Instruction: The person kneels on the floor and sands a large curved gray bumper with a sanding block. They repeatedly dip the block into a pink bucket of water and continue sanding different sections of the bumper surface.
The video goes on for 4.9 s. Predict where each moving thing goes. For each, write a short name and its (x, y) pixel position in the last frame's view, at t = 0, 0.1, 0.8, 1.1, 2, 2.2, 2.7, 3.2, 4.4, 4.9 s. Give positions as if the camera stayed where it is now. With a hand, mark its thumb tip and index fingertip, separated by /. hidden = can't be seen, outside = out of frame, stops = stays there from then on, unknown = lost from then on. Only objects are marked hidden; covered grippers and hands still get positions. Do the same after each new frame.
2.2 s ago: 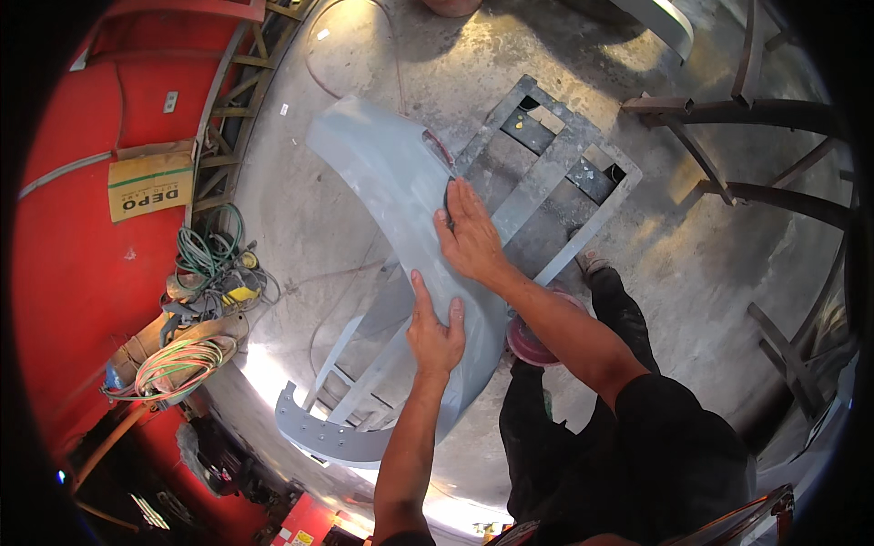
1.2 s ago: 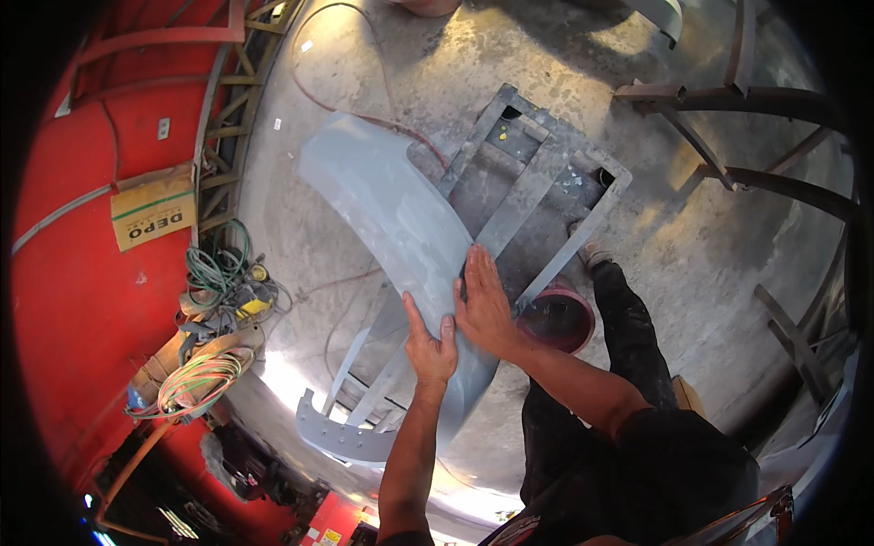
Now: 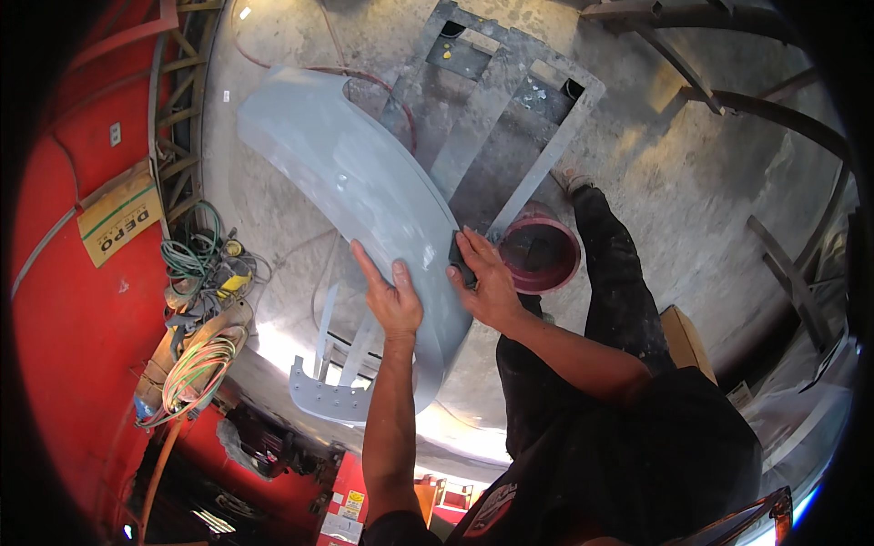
dark sanding block with yellow core: (462, 257) (461, 259) (470, 325) (470, 322) (451, 258) (447, 254) (452, 257) (395, 162) (394, 165) (495, 321)
right hand: (463, 265)/(469, 230) (452, 277)/(460, 240) (459, 323)/(475, 291) (458, 320)/(475, 289) (445, 275)/(463, 237) (443, 279)/(461, 237) (447, 267)/(459, 226) (395, 177)/(399, 149) (395, 174)/(392, 143) (494, 321)/(490, 301)

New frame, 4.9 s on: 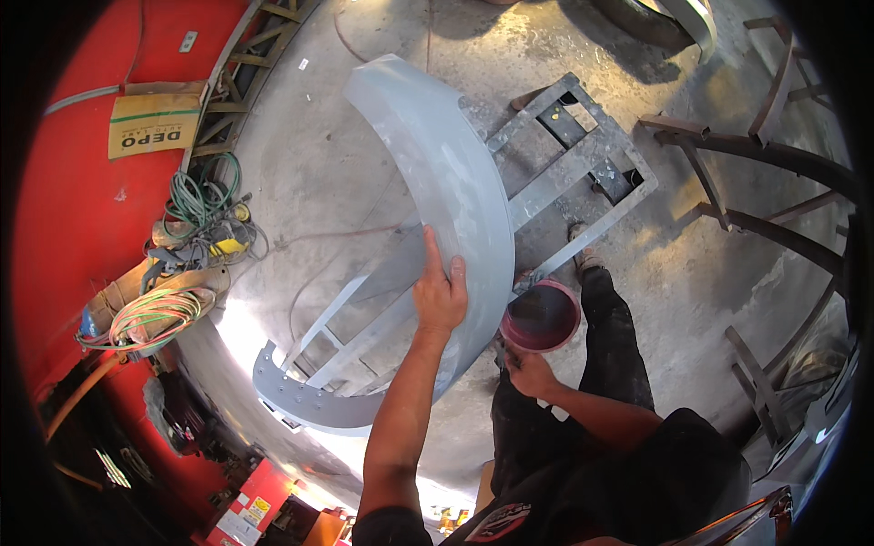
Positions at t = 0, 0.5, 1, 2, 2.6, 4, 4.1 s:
dark sanding block with yellow core: (508, 356) (481, 180) (501, 320) (503, 350) (499, 244) hidden hidden
left hand: (457, 259)/(424, 229) (452, 263)/(419, 233) (455, 264)/(422, 233) (449, 261)/(417, 230) (462, 255)/(425, 221) (424, 407)/(386, 387) (424, 407)/(386, 388)
right hand: (509, 356)/(508, 337) (487, 206)/(487, 162) (496, 337)/(510, 296) (503, 344)/(512, 298) (497, 266)/(509, 230) (536, 316)/(538, 312) (535, 315)/(537, 311)

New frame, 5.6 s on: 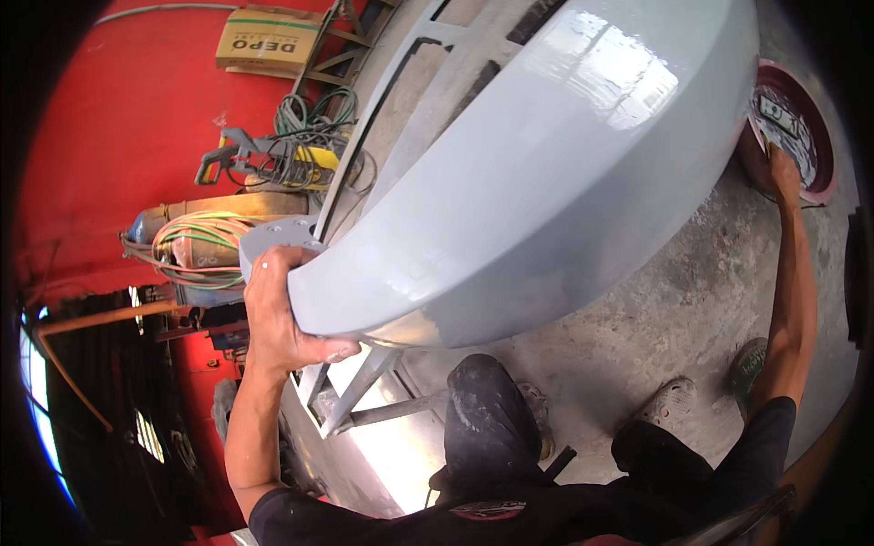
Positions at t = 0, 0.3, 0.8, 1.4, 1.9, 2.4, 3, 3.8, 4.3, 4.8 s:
dark sanding block with yellow core: hidden hidden hidden (578, 341) (563, 348) (570, 340) (574, 362) (595, 288) (277, 308) (271, 261)
pink water bucket: (788, 134) (779, 169) (672, 270) (592, 341) (567, 354) stops
left hand: (364, 346)/(305, 260) (377, 324)/(314, 248) (364, 346)/(312, 252) (354, 339)/(325, 249) (325, 308)/(318, 256) (296, 278)/(301, 256) (589, 391)/(542, 349) (607, 304)/(608, 301) (280, 309)/(282, 310) (257, 257)/(266, 253)
right hand: (767, 153)/(770, 146) (754, 190)/(755, 185) (640, 289)/(648, 289) (560, 370)/(570, 361) (579, 360)/(573, 342) (572, 350)/(573, 333) (582, 364)/(583, 351) (254, 263)/(280, 205) (279, 298)/(333, 215) (294, 289)/(334, 216)

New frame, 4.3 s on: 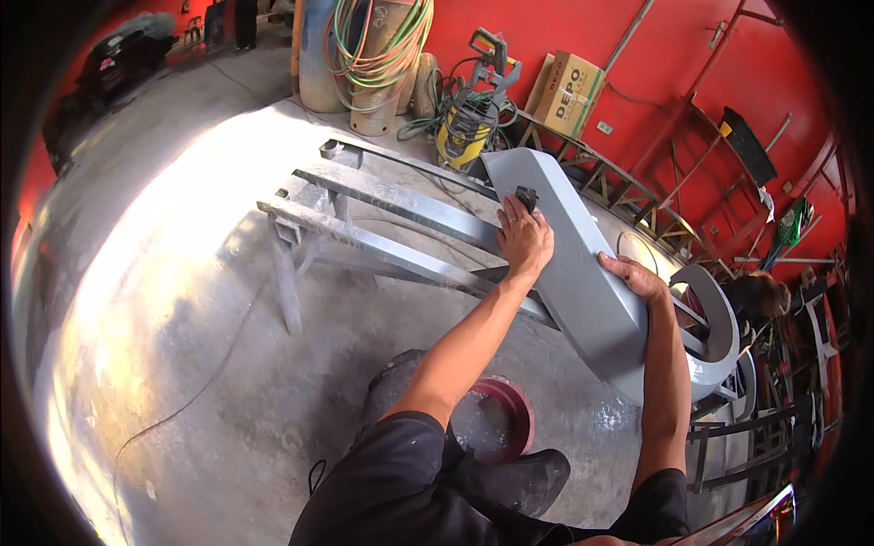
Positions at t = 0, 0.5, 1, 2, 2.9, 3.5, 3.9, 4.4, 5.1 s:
dark sanding block with yellow core: (526, 201) (517, 170) (567, 219) (515, 170) (523, 220) (533, 223) (550, 214) (524, 171) (506, 193)
left hand: (538, 212)/(512, 197) (536, 168)/(514, 159) (573, 233)/(563, 202) (529, 176)/(514, 162) (536, 229)/(519, 211) (539, 227)/(527, 206) (555, 229)/(543, 203) (536, 179)/(529, 169) (523, 197)/(506, 189)
right hand: (601, 256)/(598, 268) (605, 269)/(600, 270) (602, 228)/(592, 261) (575, 231)/(575, 241) (580, 232)/(577, 249) (584, 231)/(579, 249) (583, 233)/(576, 253) (578, 230)/(571, 248) (582, 231)/(582, 248)

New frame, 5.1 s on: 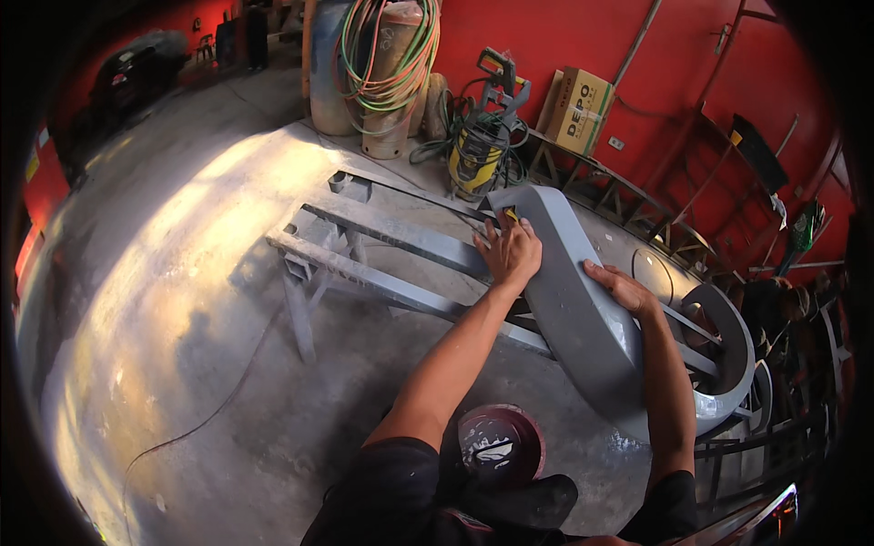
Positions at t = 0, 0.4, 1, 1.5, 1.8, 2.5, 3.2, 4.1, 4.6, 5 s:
dark sanding block with yellow core: (508, 218) (504, 217) (497, 195) (519, 217) (517, 222) (516, 234) (531, 184) (511, 186) (539, 450) (519, 437)
left hand: (526, 223)/(508, 214) (520, 226)/(503, 216) (513, 198)/(496, 184) (533, 227)/(515, 213) (527, 231)/(510, 221) (531, 243)/(515, 232) (545, 192)/(531, 182) (526, 188)/(515, 184) (533, 458)/(520, 462) (474, 461)/(476, 459)

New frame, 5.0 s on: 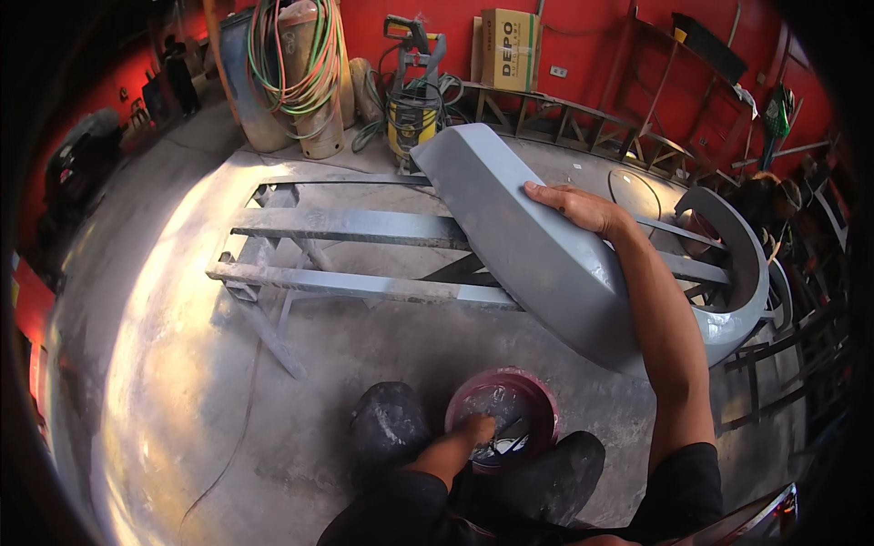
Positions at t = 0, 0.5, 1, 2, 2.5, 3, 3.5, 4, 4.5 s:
dark sanding block with yellow core: (515, 399) (495, 388) (492, 393) (489, 437) (487, 438) (480, 432) stops
left hand: (487, 431)/(489, 428) (503, 399)/(502, 393) (492, 396)/(499, 389) (480, 438)/(489, 430) (489, 434)/(503, 426) (475, 435)/(488, 429) (476, 435)/(488, 429) (485, 433)/(497, 427) (484, 434)/(492, 427)
right hand: (525, 186)/(531, 198) (495, 179)/(498, 192) (499, 176)/(496, 179) (494, 183)/(492, 194) (488, 188)/(484, 196) (493, 187)/(494, 196) stops

